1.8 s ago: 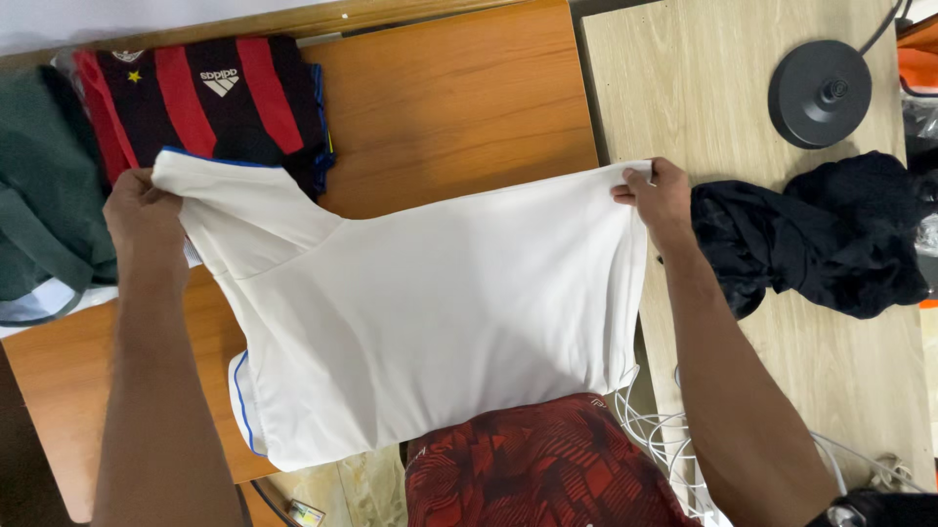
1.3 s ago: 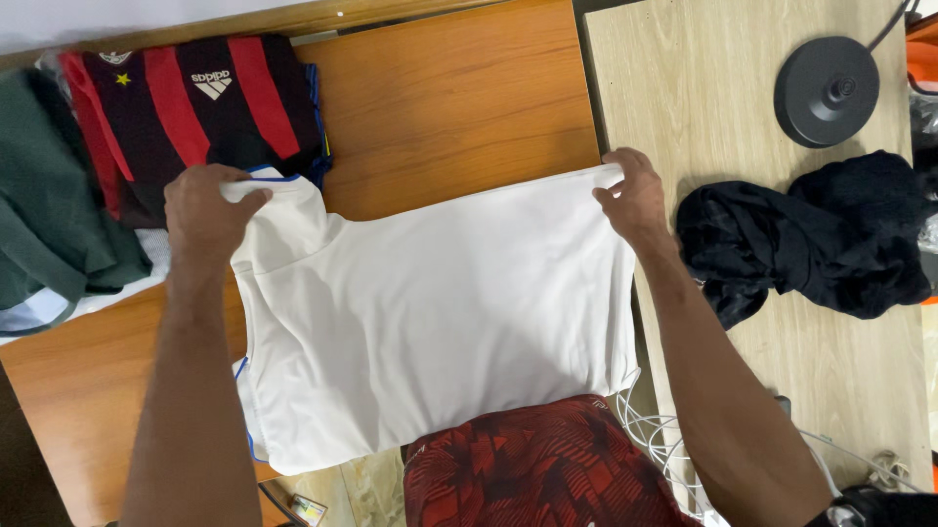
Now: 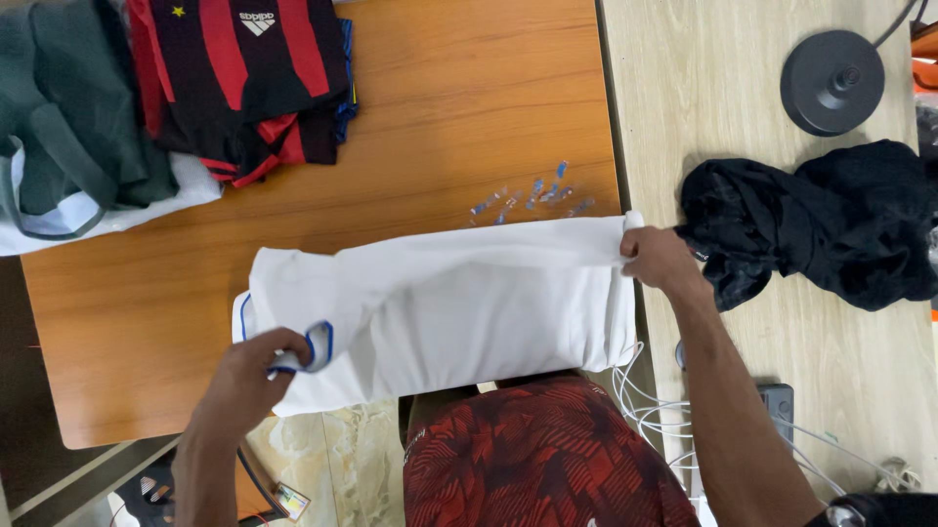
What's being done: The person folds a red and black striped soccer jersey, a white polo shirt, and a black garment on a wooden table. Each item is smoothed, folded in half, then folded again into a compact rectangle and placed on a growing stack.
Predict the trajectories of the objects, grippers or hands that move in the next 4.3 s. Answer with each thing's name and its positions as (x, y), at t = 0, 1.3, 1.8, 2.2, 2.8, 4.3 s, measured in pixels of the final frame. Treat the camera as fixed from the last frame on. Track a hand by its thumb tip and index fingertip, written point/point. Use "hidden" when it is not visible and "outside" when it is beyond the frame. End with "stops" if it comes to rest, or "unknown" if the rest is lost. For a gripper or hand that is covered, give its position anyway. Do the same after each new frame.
white polo shirt with blue trim: (440, 312) (453, 324) (439, 297) (433, 277) (435, 279) (437, 287)
left hand: (292, 370)/(306, 352) (282, 306)/(271, 292) (243, 256)/(235, 243) (206, 203)/(217, 191) (371, 278)/(357, 233) (302, 361)/(307, 342)
right hand: (626, 273)/(627, 256) (612, 247)/(620, 237) (627, 185)/(644, 179) (642, 171)/(644, 159) (526, 252)/(527, 208) (419, 344)/(388, 333)

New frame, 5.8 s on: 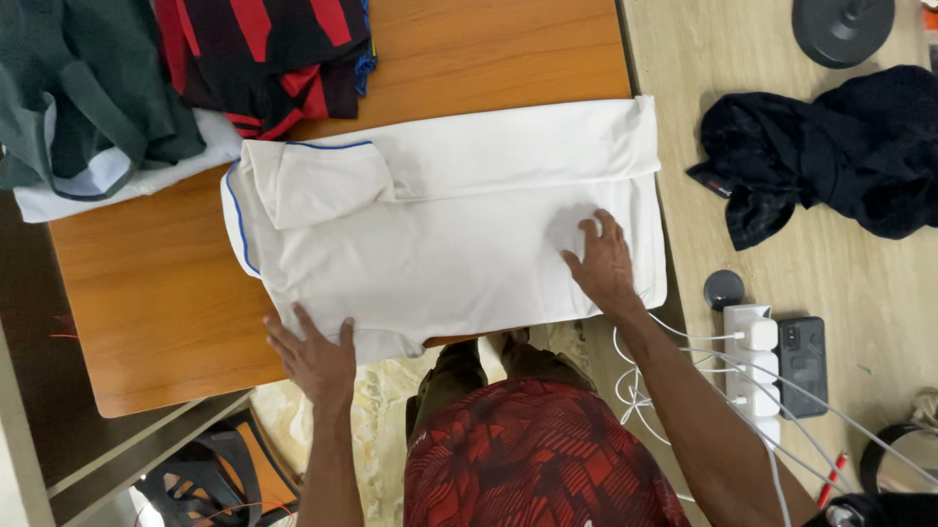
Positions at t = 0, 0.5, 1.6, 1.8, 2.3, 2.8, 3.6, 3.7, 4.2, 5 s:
white polo shirt with blue trim: (447, 222) (448, 222) (452, 224) (451, 226) (451, 198) (452, 197) (462, 214) stops
left hand: (350, 323)/(293, 306) (342, 356)/(315, 367) (339, 378)/(331, 375) (313, 362)/(320, 377) (232, 244)/(236, 232) (314, 303)/(311, 322) (286, 300)/(267, 301) (281, 296)/(250, 294) (397, 227)/(381, 237) (370, 213)/(361, 231)
right hand: (565, 255)/(583, 224) (623, 258)/(669, 237) (652, 283)/(659, 285) (661, 245)/(661, 255) (676, 202)/(674, 198) (635, 224)/(635, 236) (652, 253)/(693, 237) (650, 242)/(689, 218) (596, 235)/(611, 227) (596, 232)/(608, 230)

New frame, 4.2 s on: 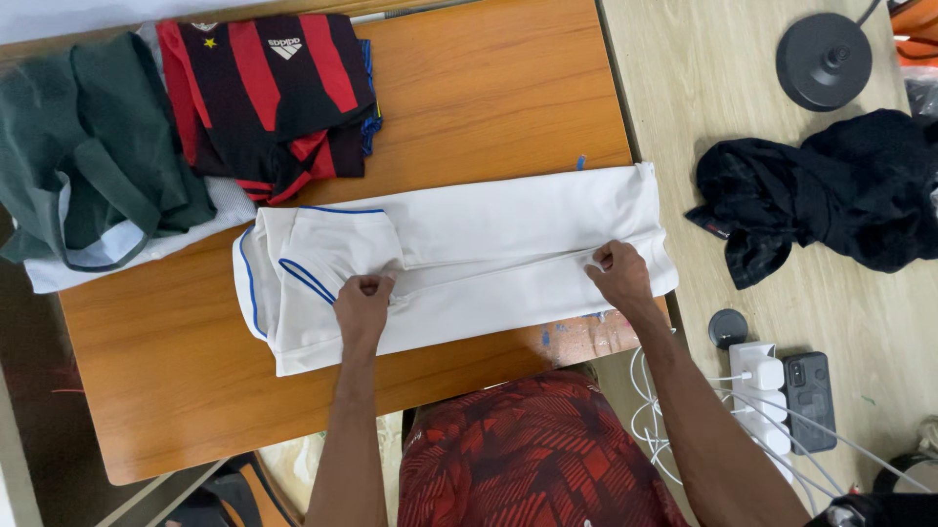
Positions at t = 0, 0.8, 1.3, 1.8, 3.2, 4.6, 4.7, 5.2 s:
white polo shirt with blue trim: (454, 263) (453, 262) (458, 262) (468, 263) (451, 260) (435, 259) (424, 265) (417, 275)
left hand: (393, 275)/(378, 285) (367, 264)/(358, 282) (369, 256)/(357, 241) (363, 288)/(344, 265) (320, 330)/(313, 319) (442, 303)/(408, 256) (435, 311)/(395, 264) (424, 306)/(377, 271)
right hand: (587, 270)/(600, 261) (586, 265)/(598, 262) (543, 260)/(554, 250) (425, 289)/(424, 257) (453, 309)/(448, 303) (619, 247)/(621, 194) (603, 255)/(602, 203) (601, 247)/(610, 200)

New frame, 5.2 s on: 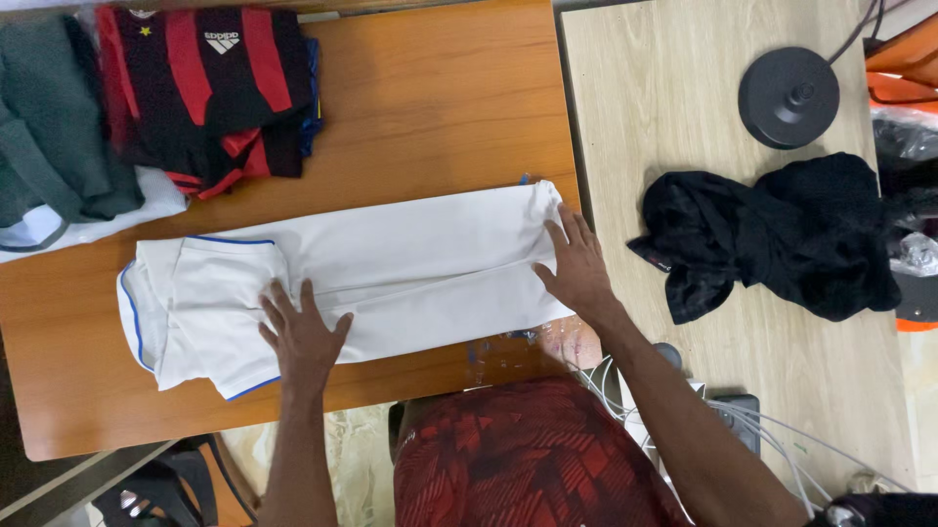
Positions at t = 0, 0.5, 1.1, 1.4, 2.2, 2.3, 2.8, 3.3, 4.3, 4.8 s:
white polo shirt with blue trim: (349, 284) (360, 282) (360, 282) (360, 282) (365, 281) (365, 280) (366, 279) (360, 279) (367, 273) (367, 275)
left hand: (350, 317)/(304, 280) (438, 302)/(407, 248) (431, 299)/(408, 252) (426, 287)/(411, 248) (423, 286)/(411, 248) (424, 286)/(411, 248) (427, 288)/(412, 248) (455, 303)/(442, 253) (468, 318)/(462, 266) (467, 319)/(462, 266)
right hand: (535, 269)/(546, 220) (509, 276)/(496, 215) (541, 224)/(542, 189) (560, 212)/(532, 190) (563, 193)/(571, 188) (563, 192)/(570, 181) (567, 199)/(565, 193) (526, 250)/(531, 201) (551, 236)/(551, 229) (565, 243)/(575, 241)

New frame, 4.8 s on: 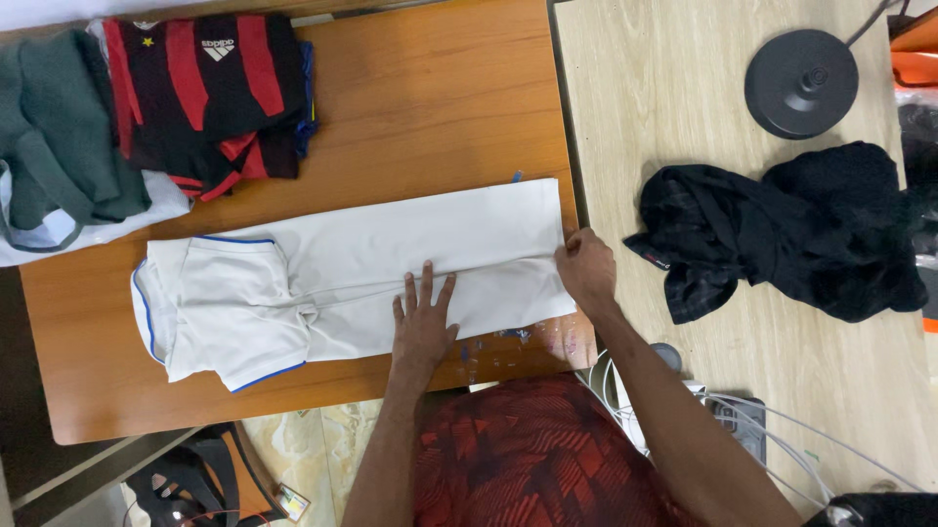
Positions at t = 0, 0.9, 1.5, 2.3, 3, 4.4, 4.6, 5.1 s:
white polo shirt with blue trim: (355, 283) (345, 284) (309, 295) (306, 302) (356, 285) (375, 262) (376, 262) (370, 255)
left hand: (456, 326)/(450, 273) (492, 325)/(483, 278) (432, 283)/(424, 269) (383, 327)/(373, 307) (268, 356)/(231, 322) (326, 295)/(309, 266) (329, 293)/(313, 250) (296, 293)/(268, 249)
right hand: (558, 247)/(570, 245) (525, 265)/(549, 242) (423, 325)/(429, 294) (453, 280)/(483, 272) (511, 256)/(528, 250) (349, 345)/(365, 314) (340, 360)/(360, 314) (339, 326)/(354, 316)

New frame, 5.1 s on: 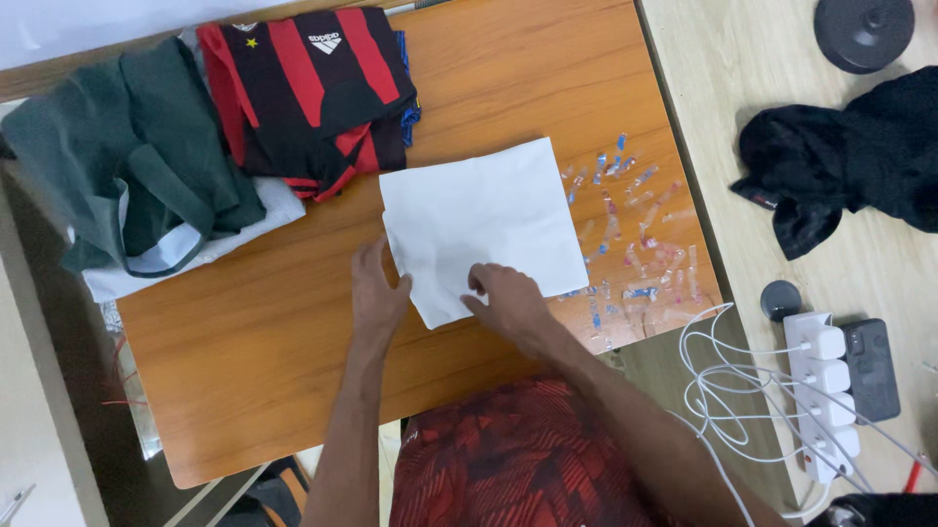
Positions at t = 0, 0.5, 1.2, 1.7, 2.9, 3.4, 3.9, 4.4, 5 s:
white polo shirt with blue trim: (481, 228) (469, 234) (476, 268) (477, 254) (471, 245) (470, 249) (479, 266) (483, 266) (500, 250)
left hand: (409, 276)/(379, 234) (428, 296)/(402, 287) (413, 322)/(377, 297) (353, 268)/(372, 270) (384, 285)/(348, 274) (423, 276)/(415, 276) (411, 261)/(374, 260) (418, 249)/(379, 232) (446, 281)/(439, 283)
right hand: (466, 300)/(477, 288) (526, 241)/(555, 218) (551, 265)/(562, 228) (583, 185)/(566, 194) (523, 338)/(535, 343) (539, 239)/(552, 193) (532, 254)/(551, 222) (533, 274)/(561, 241) (564, 215)/(567, 190)

